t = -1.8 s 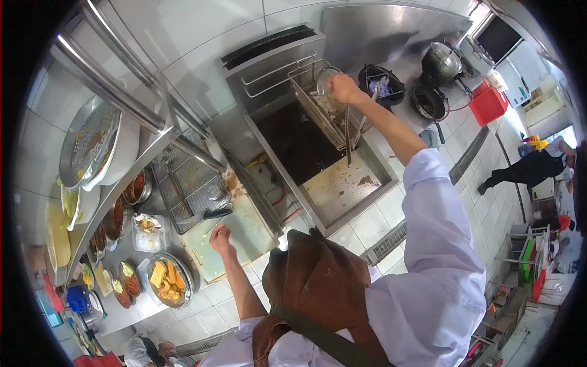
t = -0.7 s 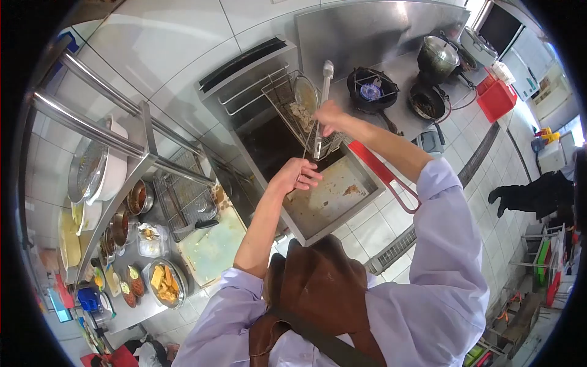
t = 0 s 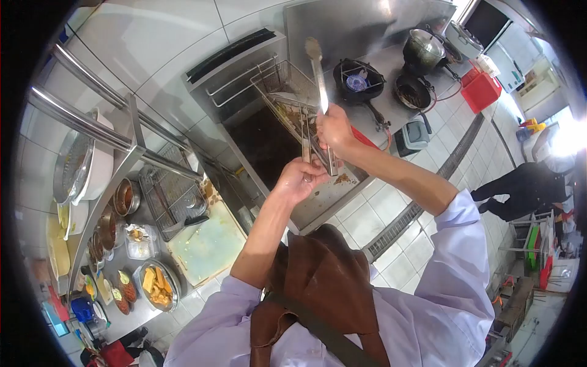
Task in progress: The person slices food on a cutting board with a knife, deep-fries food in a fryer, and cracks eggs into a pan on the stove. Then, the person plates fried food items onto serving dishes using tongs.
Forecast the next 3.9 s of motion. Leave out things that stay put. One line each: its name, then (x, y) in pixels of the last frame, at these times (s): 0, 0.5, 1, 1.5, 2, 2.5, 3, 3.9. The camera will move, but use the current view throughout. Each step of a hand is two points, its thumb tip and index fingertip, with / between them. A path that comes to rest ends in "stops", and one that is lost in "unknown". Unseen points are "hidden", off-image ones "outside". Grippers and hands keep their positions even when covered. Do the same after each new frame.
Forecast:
metal tongs: (323, 101) (325, 121) (255, 100) (191, 134) (203, 167) (213, 208) (252, 188) (327, 194)
round mesh skimmer: (301, 115) (302, 114) (275, 92) (225, 111) (198, 132) (199, 185) (228, 157) (263, 160)
wire fryer basket with red handle: (292, 106) (292, 106) (301, 112) (291, 127) (278, 138) (278, 149) (262, 150) (267, 143)
left hand: (318, 163)/(327, 155) (321, 169)/(329, 165) (270, 161)/(281, 149) (220, 199)/(233, 183) (212, 231)/(228, 213) (214, 259)/(221, 249) (239, 231)/(247, 228) (258, 219)/(272, 213)
right hand: (318, 119)/(319, 116) (334, 132)/(343, 119) (351, 153)/(346, 157) (315, 205)/(312, 206) (257, 196)/(262, 202) (261, 202)/(264, 206) (242, 225)/(235, 217) (339, 212)/(338, 212)

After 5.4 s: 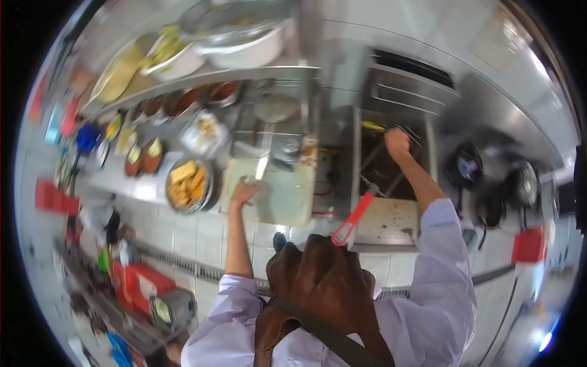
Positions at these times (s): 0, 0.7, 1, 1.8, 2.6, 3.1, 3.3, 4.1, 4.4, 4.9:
metal tongs: (383, 132) (396, 138) (405, 147) (389, 147) (388, 142) (399, 144) (447, 108) hidden hidden hidden
yellow vegetable slice: (371, 126) (374, 126) (386, 127) (372, 134) (365, 126) (365, 133) stops
left hand: (258, 185)/(249, 179) (254, 275)/(256, 275) (251, 240)/(254, 242) (259, 226)/(264, 222) (281, 226)/(282, 219) (284, 226)/(284, 219) (278, 231)/(280, 224) (353, 255)/(352, 238) (458, 268)/(452, 247) (498, 269)/(496, 279)
right hand: (391, 139)/(392, 138) (410, 145)/(414, 144) (418, 160)/(421, 165) (404, 159)/(404, 156) (399, 146)/(400, 146) (414, 150)/(416, 151) (459, 122)/(458, 122) (443, 100)/(446, 97) (445, 245)/(451, 241) (454, 293)/(452, 293)

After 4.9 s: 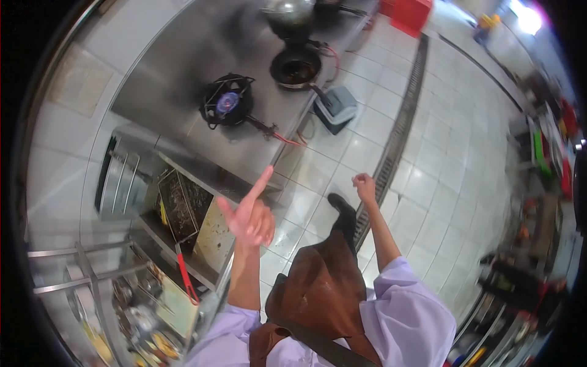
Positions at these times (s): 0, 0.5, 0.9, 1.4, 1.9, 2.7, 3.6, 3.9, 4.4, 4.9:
black frying pan: (295, 68) (295, 67) (284, 64) (223, 81) (219, 94) outside hidden hidden hidden hidden
left hand: (212, 199)/(269, 173) (249, 139)/(271, 129) (207, 174)/(223, 152) (164, 209)/(170, 152) (148, 241)/(264, 66) outside (403, 357)/(404, 352) outside outside outside
right hand: (352, 178)/(356, 178) (314, 95)/(319, 97) (313, 95)/(318, 95) (253, 105)/(260, 104) (244, 116)/(251, 115) (314, 158)/(317, 155) (299, 337)/(296, 336) outside outside outside

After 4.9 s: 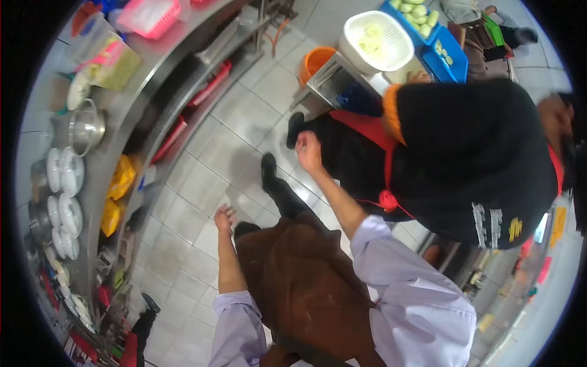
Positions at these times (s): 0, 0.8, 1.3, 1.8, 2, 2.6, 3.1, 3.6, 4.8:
left hand: (227, 210)/(227, 204) (221, 189)/(223, 188) (240, 174)/(241, 173) (240, 181)/(242, 179) (234, 185)/(235, 183) (239, 186)/(240, 182) (238, 178)/(238, 176) (247, 167)/(247, 161) (346, 314)/(348, 299)
right hand: (302, 143)/(303, 139) (359, 77)/(364, 75) (370, 88)/(375, 88) (364, 83)/(368, 84) (363, 84)/(367, 86) (359, 85)/(363, 88) (346, 82)/(348, 88) (348, 93)/(341, 97) (339, 351)/(338, 353)

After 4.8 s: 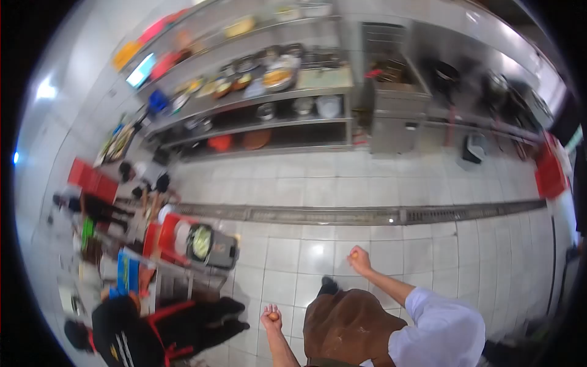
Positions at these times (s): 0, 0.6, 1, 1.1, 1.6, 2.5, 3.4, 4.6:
brown egg: (354, 255) (460, 200) (473, 132) (473, 120) (471, 111) (475, 102) (446, 69) (483, 105)
left hand: (270, 307)/(265, 303) (377, 154)/(377, 151) (409, 139)/(408, 139) (421, 137)/(420, 136) (440, 129)/(441, 128) (445, 123)/(446, 123) (451, 92)/(451, 89) (467, 114)/(466, 113)
right hand: (348, 255)/(352, 254) (456, 194)/(459, 197) (471, 131)/(475, 131) (471, 120)/(475, 118) (469, 112)/(473, 110) (473, 99)/(476, 100) (446, 70)/(445, 69) (484, 102)/(483, 103)

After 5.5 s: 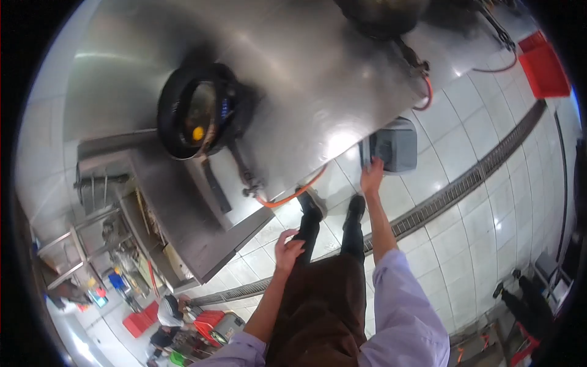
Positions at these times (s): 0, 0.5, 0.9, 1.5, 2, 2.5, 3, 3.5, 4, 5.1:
brown egg: hidden (330, 210) (345, 164) (342, 153) (344, 152) (345, 152) (162, 100) (162, 98) (169, 95) (172, 95)
left hand: (299, 245)/(295, 231) (322, 207)/(318, 185) (246, 197)/(241, 188) (256, 211)/(250, 206) (266, 224)/(262, 217) (262, 235)/(260, 227) (236, 245)/(237, 238) (211, 231)/(215, 227) (215, 226)/(218, 222) (216, 226)/(219, 219)
right hand: (368, 167)/(374, 156) (323, 213)/(326, 197) (339, 160)/(345, 148) (336, 152)/(342, 141) (337, 149)/(342, 137) (337, 148)/(344, 137) (164, 105)/(160, 96) (164, 104)/(161, 97) (167, 101)/(169, 95) (168, 100)/(172, 87)

